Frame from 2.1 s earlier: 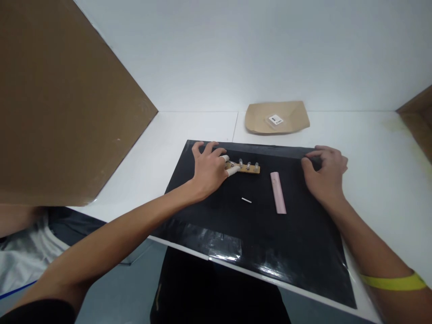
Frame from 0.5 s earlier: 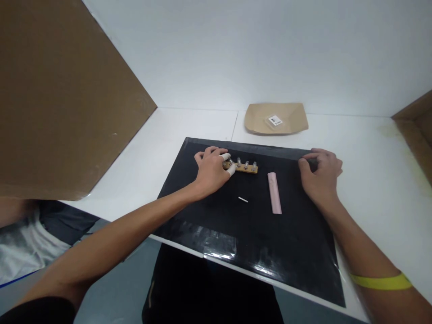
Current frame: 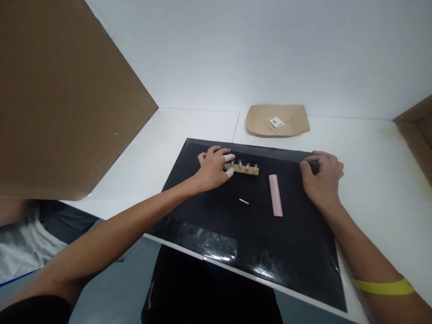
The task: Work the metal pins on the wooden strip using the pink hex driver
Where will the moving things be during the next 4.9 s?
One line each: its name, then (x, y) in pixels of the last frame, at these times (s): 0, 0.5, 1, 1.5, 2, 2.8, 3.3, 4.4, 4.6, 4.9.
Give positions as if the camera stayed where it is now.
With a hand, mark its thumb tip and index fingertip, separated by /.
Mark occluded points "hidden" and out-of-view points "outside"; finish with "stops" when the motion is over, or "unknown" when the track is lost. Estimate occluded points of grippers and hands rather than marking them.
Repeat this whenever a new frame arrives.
left hand: (230, 169)/(235, 160) (226, 173)/(225, 154) (225, 169)/(226, 161) (225, 171)/(226, 156) (209, 173)/(205, 156) (216, 188)/(207, 154) (217, 187)/(211, 158) (238, 174)/(241, 165) stops
right hand: (303, 162)/(303, 162) (302, 163)/(302, 162) (301, 163)/(299, 164) (301, 163)/(299, 164) (293, 166)/(294, 162) (298, 167)/(298, 164) (296, 167)/(296, 168) (339, 165)/(341, 168) (336, 166)/(341, 169) (335, 165)/(339, 167)

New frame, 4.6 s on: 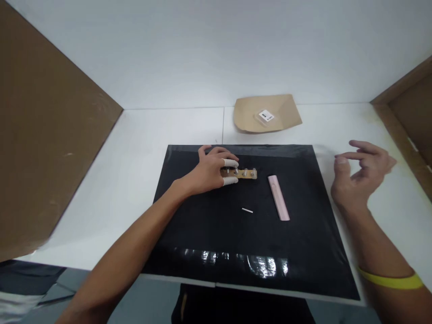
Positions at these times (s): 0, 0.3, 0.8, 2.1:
left hand: (237, 180)/(238, 171) (236, 182)/(238, 168) (220, 188)/(211, 151) (206, 188)/(204, 169)
right hand: (334, 160)/(338, 160) (333, 158)/(336, 159) (322, 160)/(325, 159) (321, 159)/(329, 162)

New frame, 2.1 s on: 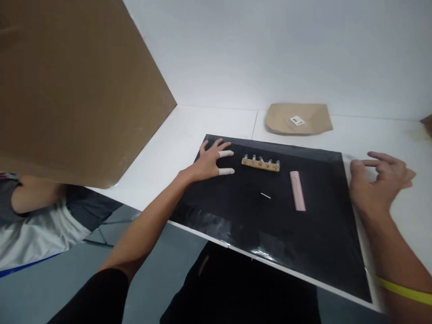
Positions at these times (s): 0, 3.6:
small silver driver bit: (266, 195) (294, 231)
metal pin with clear tip: (245, 158) (247, 215)
left hand: (232, 171)/(233, 155) (247, 215)/(251, 215)
right hand: (348, 165)/(358, 171) (318, 241)/(299, 245)

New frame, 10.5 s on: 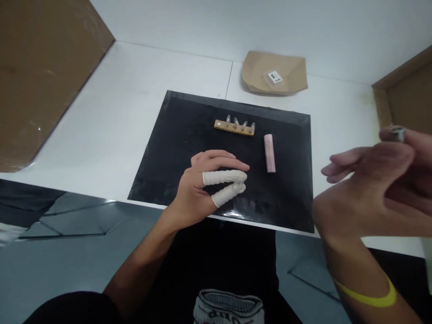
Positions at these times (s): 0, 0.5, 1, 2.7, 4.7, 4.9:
small silver driver bit: hidden hidden (244, 176) (298, 126) (261, 135) (274, 143)
metal pin with clear tip: (240, 184) (244, 185) (237, 164) (217, 119) stops
left hand: (245, 185)/(248, 183) (250, 183)/(250, 182) (239, 167)/(242, 163) (217, 134)/(223, 114) (415, 272)/outside (399, 288)/outside

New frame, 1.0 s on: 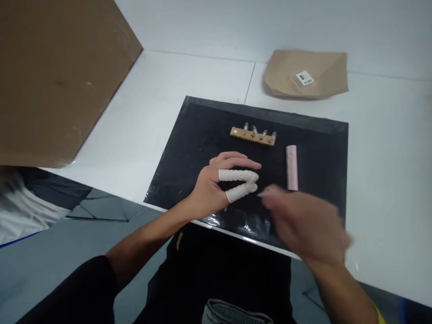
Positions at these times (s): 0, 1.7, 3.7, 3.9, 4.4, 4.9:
small silver driver bit: (261, 194) (333, 136) (284, 149) (299, 158) (261, 166) (217, 165)
metal pin with clear tip: (253, 183) (235, 126) stops
left hand: (256, 185)/(260, 182) (233, 142)/(242, 120) unknown
right hand: (284, 191)/(280, 192) (330, 140)/(332, 133) (300, 158)/(290, 161) (322, 161)/(304, 164) (280, 166)/(268, 170) (230, 165)/(227, 169)

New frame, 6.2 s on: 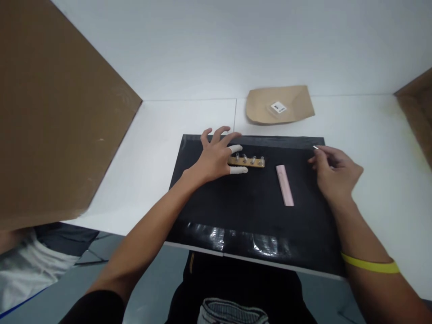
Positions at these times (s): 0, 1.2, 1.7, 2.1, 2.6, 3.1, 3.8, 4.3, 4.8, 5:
small silver driver bit: (316, 148) (303, 149) (303, 150) (303, 150) (301, 149) stops
left hand: (247, 171)/(241, 151) (247, 169)/(248, 153) (248, 168)/(255, 156) (256, 164)/(256, 160) (256, 163)/(253, 157) (255, 164)/(254, 158) (250, 167)/(255, 155) (264, 167)/(263, 158) stops
right hand: (316, 149)/(315, 145) (304, 152)/(300, 150) stops

